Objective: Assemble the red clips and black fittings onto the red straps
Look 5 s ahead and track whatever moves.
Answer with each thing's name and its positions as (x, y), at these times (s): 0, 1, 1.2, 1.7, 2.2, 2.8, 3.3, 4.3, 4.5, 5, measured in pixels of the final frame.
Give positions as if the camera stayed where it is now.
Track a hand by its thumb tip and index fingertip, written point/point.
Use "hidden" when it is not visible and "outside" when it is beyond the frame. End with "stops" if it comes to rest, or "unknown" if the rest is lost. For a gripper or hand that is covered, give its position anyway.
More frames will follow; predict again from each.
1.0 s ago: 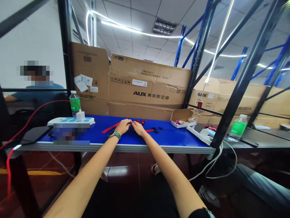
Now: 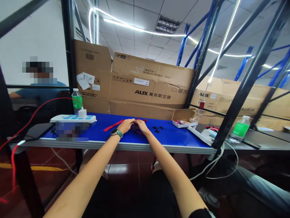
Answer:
red strap: (137, 130) (133, 130) (134, 130) (133, 129) (134, 132) (132, 122) (132, 122) (135, 130) (137, 130) (134, 130)
black plastic fitting: (135, 122) (134, 121) (135, 122) (133, 122) (133, 120) (128, 120) (128, 119) hidden hidden hidden
black plastic fitting: (155, 128) (155, 128) (155, 128) (155, 128) (155, 128) (155, 128) (155, 128) (151, 121) (143, 120) (140, 121)
left hand: (133, 123)/(136, 125) (132, 122)/(133, 122) (133, 122)/(135, 122) (132, 121)/(134, 121) (131, 120)/(133, 120) (127, 120)/(129, 120) (127, 119)/(130, 120) (132, 126)/(133, 128) (138, 130)/(139, 131) (139, 132)/(139, 131)
right hand: (137, 121)/(133, 122) (136, 123)/(135, 122) (137, 122)/(136, 120) (136, 120)/(135, 118) (135, 120)/(137, 118) (132, 124)/(134, 122) (135, 123)/(133, 122) (150, 125)/(150, 123) (143, 120)/(143, 119) (142, 122)/(141, 121)

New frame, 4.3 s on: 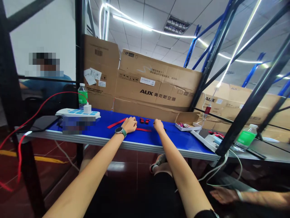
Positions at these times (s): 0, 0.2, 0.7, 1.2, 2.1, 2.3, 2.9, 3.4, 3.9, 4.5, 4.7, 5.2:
red strap: (138, 129) (140, 129) (137, 129) (125, 127) (126, 127) (127, 127) (140, 126) (142, 127) (139, 125) (140, 122) stops
black plastic fitting: (155, 121) (147, 120) (144, 120) (144, 121) (142, 123) (141, 124) (147, 124) (148, 123) hidden hidden hidden hidden
left hand: (135, 125)/(136, 127) (141, 129)/(142, 130) (142, 131)/(142, 130) (139, 126)/(139, 125) (139, 125)/(140, 125) (139, 126)/(139, 127) (138, 128)/(140, 124) (138, 126)/(139, 124) (136, 121)/(139, 121) (139, 122)/(139, 123) stops
right hand: (154, 125)/(153, 123) (147, 120)/(147, 119) (146, 122)/(145, 120) (144, 123)/(145, 120) (141, 126)/(142, 123) (140, 126)/(141, 124) (147, 125)/(146, 123) (148, 122)/(149, 120) (142, 122)/(140, 123) (141, 124)/(140, 126) stops

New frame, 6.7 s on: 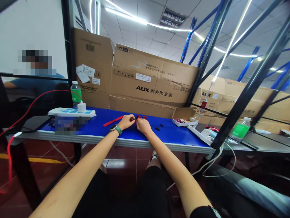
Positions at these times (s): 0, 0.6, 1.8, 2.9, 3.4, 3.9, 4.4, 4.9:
right hand: (137, 122)/(137, 122) (137, 122)/(136, 123) (138, 117)/(138, 115) unknown

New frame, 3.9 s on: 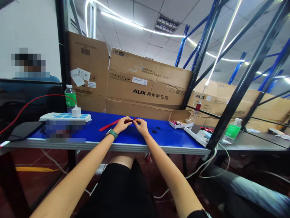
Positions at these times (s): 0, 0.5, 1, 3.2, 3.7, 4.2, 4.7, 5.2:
red strap: (132, 121) (132, 123) (133, 123) (131, 122) (132, 122) (132, 123) (133, 123) (148, 121)
left hand: (133, 123)/(132, 121) (133, 125)/(133, 122) (131, 122)/(133, 123) (128, 121)/(127, 122) (132, 121)/(129, 121) (129, 119)/(128, 120) (128, 120)/(129, 120) (123, 121)/(120, 124)

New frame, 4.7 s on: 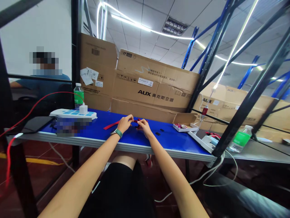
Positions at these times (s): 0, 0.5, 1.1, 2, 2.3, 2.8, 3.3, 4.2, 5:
red strap: (137, 124) (152, 122) (152, 125) stops
red strap: (113, 125) (114, 127) (134, 130) (137, 131) (137, 131) (137, 127) (138, 126) (143, 128) (134, 127)
black plastic fitting: (162, 130) (162, 125) (161, 121) (150, 118) (134, 120) (129, 119) (130, 120) (134, 120) (135, 121)
left hand: (133, 121)/(134, 120) (128, 121)/(124, 124) (136, 128)/(137, 128) (137, 126)/(137, 121) (134, 121)/(135, 119) (128, 118)/(130, 119) (131, 120)/(132, 119) (133, 122)/(135, 122) (133, 121)/(135, 122)
right hand: (138, 121)/(140, 123) (153, 118)/(153, 120) (161, 122)/(161, 120) (151, 118)/(150, 119) (136, 118)/(135, 120) (135, 124)/(133, 124) (136, 122)/(136, 124) stops

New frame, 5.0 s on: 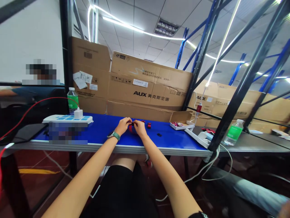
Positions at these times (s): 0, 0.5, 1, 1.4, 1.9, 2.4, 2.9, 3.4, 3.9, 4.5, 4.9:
red strap: (131, 128) (129, 129) (130, 133) (130, 135) (134, 135) (134, 135) (131, 136) (135, 134) (134, 135) (125, 130) (122, 130)
black plastic fitting: (159, 135) (159, 135) (159, 135) (159, 135) (159, 135) (159, 135) (159, 135) (159, 135) (156, 133) (150, 129) (140, 120)
left hand: (130, 123)/(132, 123) (130, 122)/(132, 122) (130, 122)/(132, 122) (128, 121)/(131, 121) (128, 120)/(130, 120) (128, 120)/(130, 121) (128, 121)/(130, 121) (125, 120)/(128, 119) (135, 130)/(135, 130) stops
right hand: (135, 124)/(131, 124) (134, 123)/(132, 122) (134, 121)/(134, 118) (130, 123)/(132, 121) (131, 122)/(131, 122) (133, 121)/(134, 119) (130, 122)/(129, 123) (129, 124)/(129, 124) (150, 129)/(147, 128) (151, 133)/(151, 130) (141, 121)/(142, 121)

